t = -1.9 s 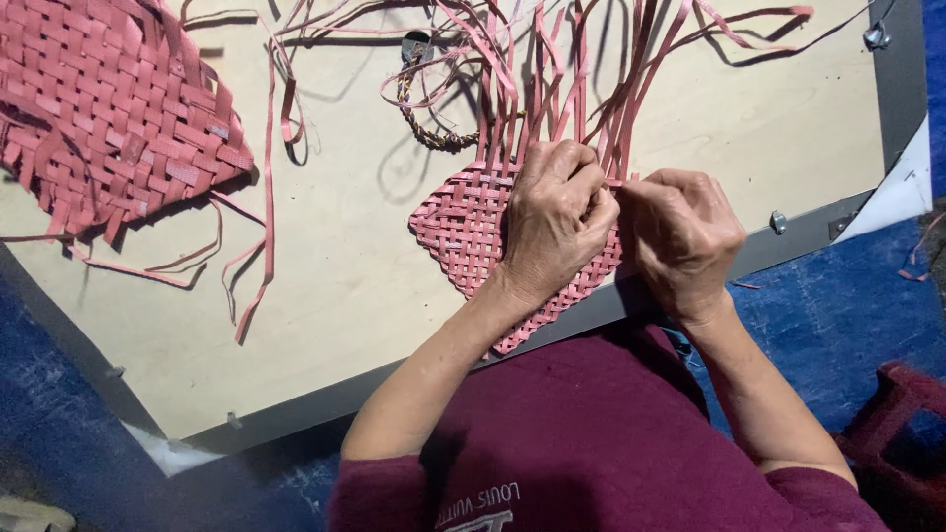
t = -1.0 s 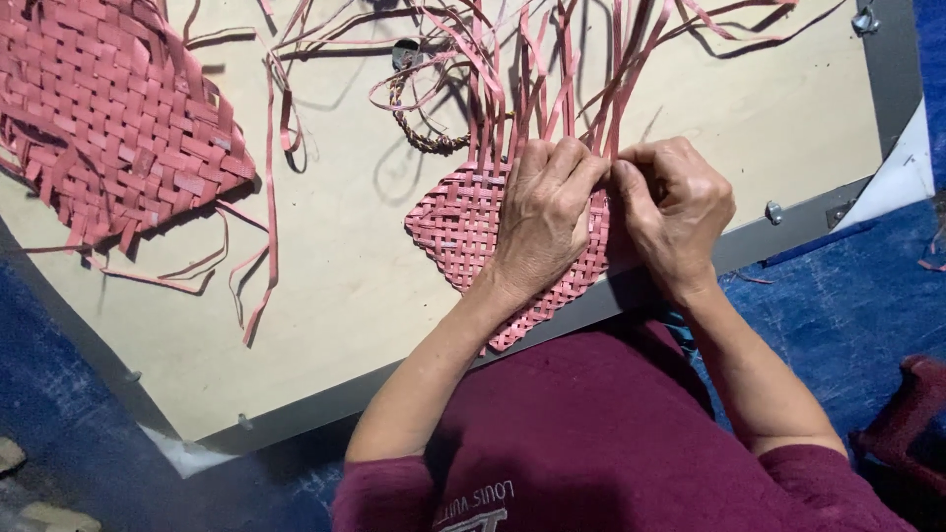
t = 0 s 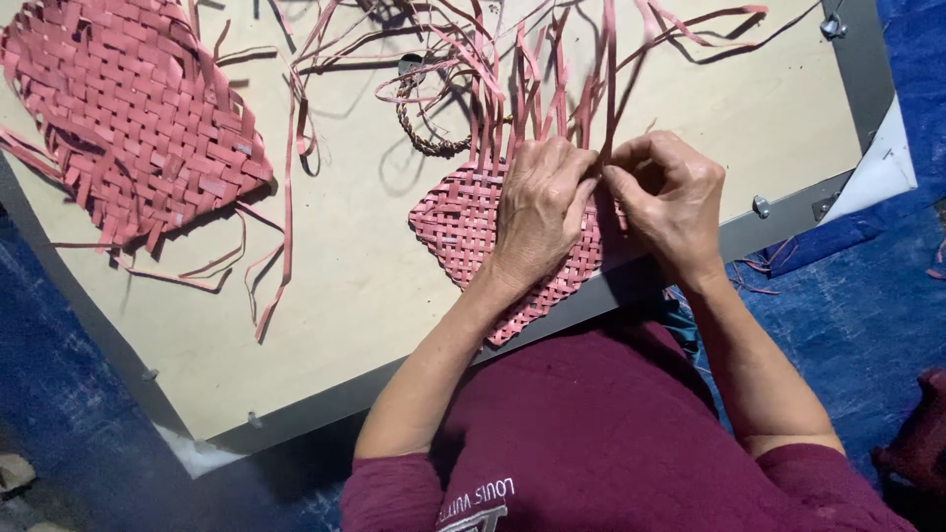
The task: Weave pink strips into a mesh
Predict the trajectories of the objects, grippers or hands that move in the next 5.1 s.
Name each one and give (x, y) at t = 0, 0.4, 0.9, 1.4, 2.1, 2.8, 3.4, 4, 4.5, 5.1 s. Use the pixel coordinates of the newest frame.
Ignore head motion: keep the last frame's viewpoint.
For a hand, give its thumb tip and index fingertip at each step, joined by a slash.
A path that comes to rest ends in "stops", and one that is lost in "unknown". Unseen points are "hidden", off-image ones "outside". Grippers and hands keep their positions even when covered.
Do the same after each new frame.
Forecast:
small pink woven mesh with loose strip ends: (519, 236) (519, 237) (520, 240) (519, 242) (517, 239) (519, 235) (523, 246) (521, 250) (518, 249) (532, 253)
left hand: (585, 182)/(595, 163) (594, 183)/(592, 166) (604, 186)/(592, 175) (595, 191)/(587, 192) (562, 186)/(574, 170) (584, 164)/(593, 144) (549, 188)/(580, 173) (556, 190)/(579, 184) (558, 186)/(575, 183) (568, 186)/(582, 187)
right hand: (606, 166)/(611, 157) (623, 156)/(632, 134) (619, 173)/(626, 162) (609, 181)/(608, 187) (596, 214)/(604, 180) (602, 212)/(609, 178) (637, 152)/(627, 121) (591, 149)/(609, 157) (588, 155)/(606, 156) (630, 157)/(630, 149)

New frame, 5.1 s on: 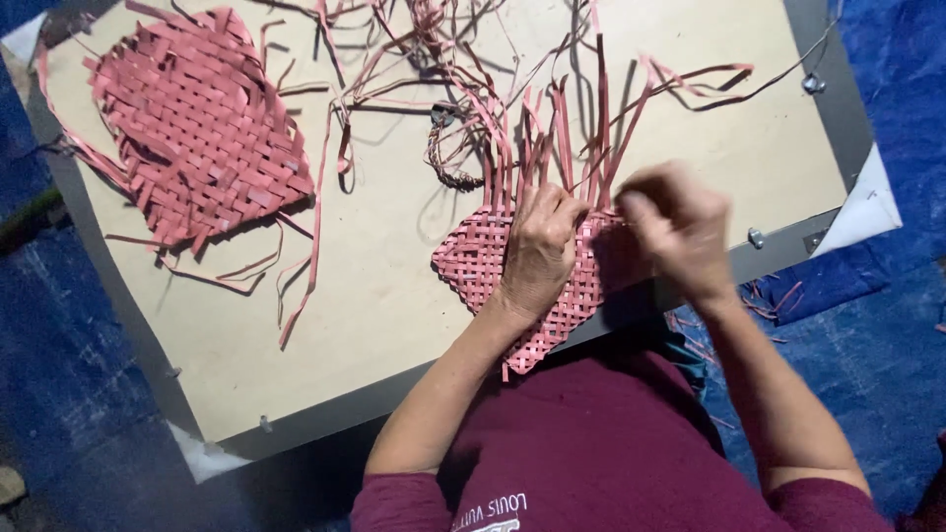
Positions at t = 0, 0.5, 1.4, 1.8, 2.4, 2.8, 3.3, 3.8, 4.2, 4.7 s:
left hand: (572, 217)/(585, 218) (548, 204)/(576, 185) (559, 185)/(578, 169) (578, 173)/(576, 164) (584, 225)/(586, 216) (561, 196)/(568, 191) (561, 216)/(570, 216) (560, 209)/(569, 192) (561, 212)/(572, 208) (564, 209)/(568, 209)
right hand: (627, 190)/(627, 183) (600, 213)/(588, 201) (578, 223)/(579, 216) (586, 223)/(582, 221) (591, 212)/(592, 210) (586, 222)/(589, 213) (585, 228)/(589, 212) (676, 194)/(661, 182) (635, 188)/(623, 166) (606, 200)/(607, 184)

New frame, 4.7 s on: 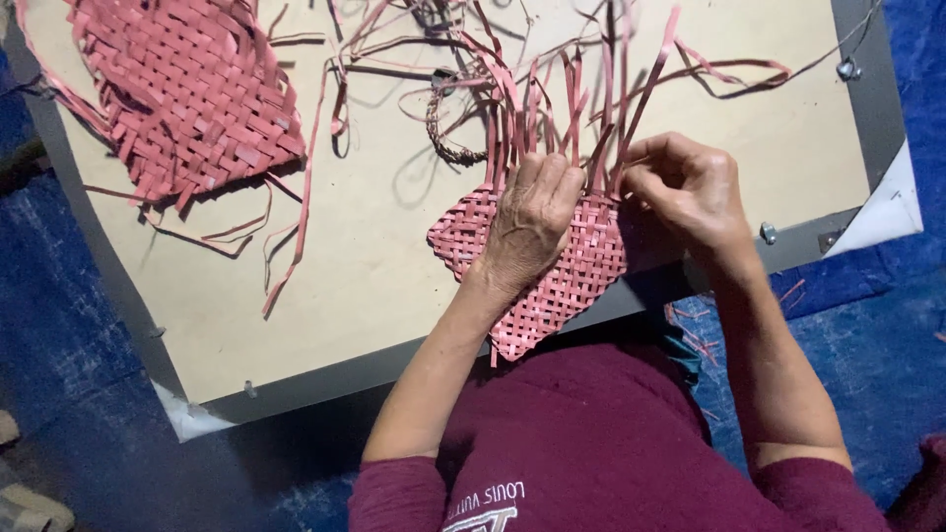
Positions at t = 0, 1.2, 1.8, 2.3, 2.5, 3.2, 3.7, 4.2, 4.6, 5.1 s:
left hand: (570, 185)/(574, 186) (581, 187)/(594, 180) (584, 211)/(615, 173) (585, 214)/(615, 195) (587, 217)/(616, 193) (584, 218)/(612, 197) (589, 238)/(597, 220) (568, 239)/(598, 207) (556, 244)/(590, 188) (561, 247)/(581, 193)
right hand: (616, 177)/(618, 160) (727, 151)/(723, 141) (633, 201)/(628, 195) (657, 177)/(649, 174) (643, 171)/(644, 149) (678, 158)/(687, 129) (632, 194)/(603, 176) (640, 193)/(613, 167) (621, 194)/(595, 170) (621, 197)/(597, 177)

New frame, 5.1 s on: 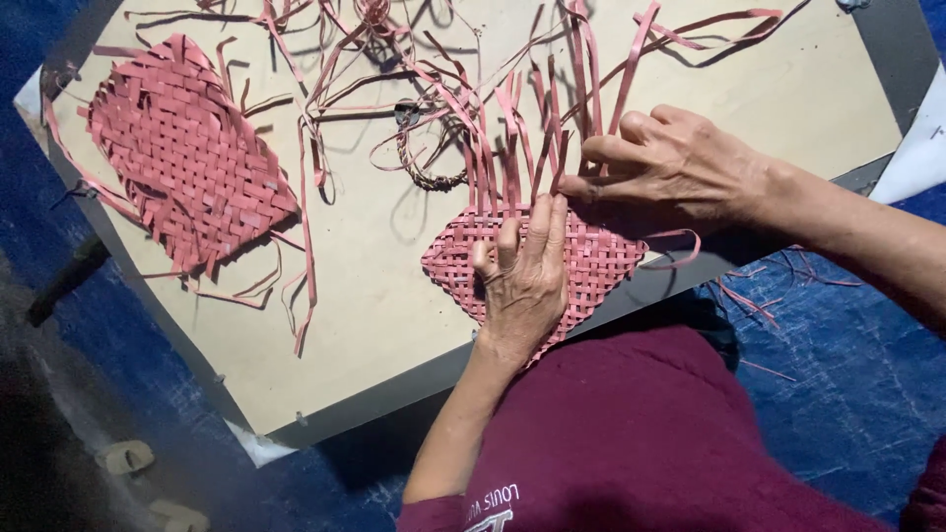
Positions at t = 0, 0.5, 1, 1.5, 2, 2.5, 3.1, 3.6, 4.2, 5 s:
left hand: (550, 255)/(557, 199) (554, 255)/(568, 199) (555, 255)/(571, 206) (555, 256)/(568, 201) (528, 249)/(542, 197) (544, 214)/(576, 184) (565, 173)/(574, 162) (564, 155)/(558, 149) (565, 167)/(564, 154) (543, 199)/(551, 205)
right hand: (599, 196)/(566, 183) (607, 200)/(561, 186) (615, 199)/(594, 193) (717, 205)/(666, 179) (614, 221)/(573, 195) (593, 226)/(571, 218) (593, 232)/(574, 215) (592, 233)/(575, 211) (586, 224)/(570, 196) (566, 199)/(576, 202)

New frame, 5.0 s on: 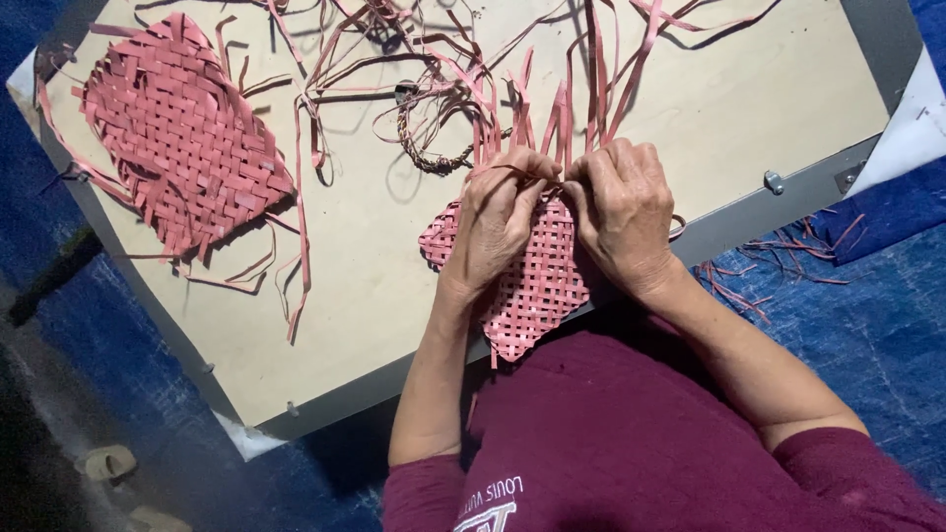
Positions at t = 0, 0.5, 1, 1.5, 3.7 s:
small pink woven mesh with loose strip ends: (528, 254) (525, 254) (525, 254) (529, 254) (519, 223)
left hand: (545, 177)/(553, 182) (546, 184)/(553, 178) (554, 177)/(544, 185) (548, 171)/(541, 183) outside
right hand: (567, 179)/(577, 182) (571, 182)/(581, 184) (567, 200)/(568, 182) (656, 155)/(641, 120) outside

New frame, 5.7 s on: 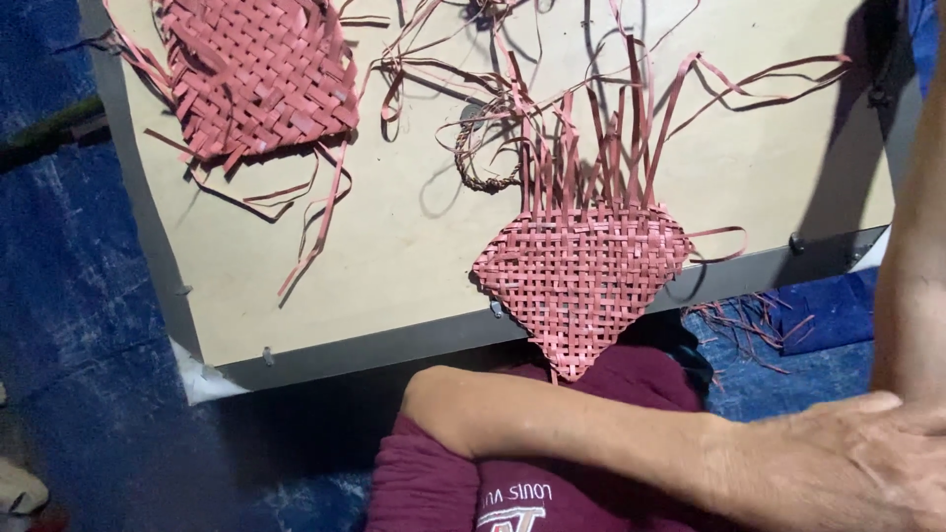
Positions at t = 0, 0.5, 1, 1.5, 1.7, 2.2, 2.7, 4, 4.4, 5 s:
small pink woven mesh with loose strip ends: (581, 278) (581, 278) (581, 278) (589, 302) (585, 302) (590, 306) (599, 310) (587, 310) (582, 309) (575, 305)
tangle of loose pink strips: (436, 47) (436, 47) (436, 47) (436, 47) (436, 47) (436, 47) (416, 84) (406, 74) stops
left hand: (933, 495)/(914, 503) (930, 298)/(920, 329) (643, 280)/(685, 263) (535, 237)/(530, 207) (532, 239)/(530, 215) (524, 247)/(534, 235) (461, 155)/(455, 111) unknown

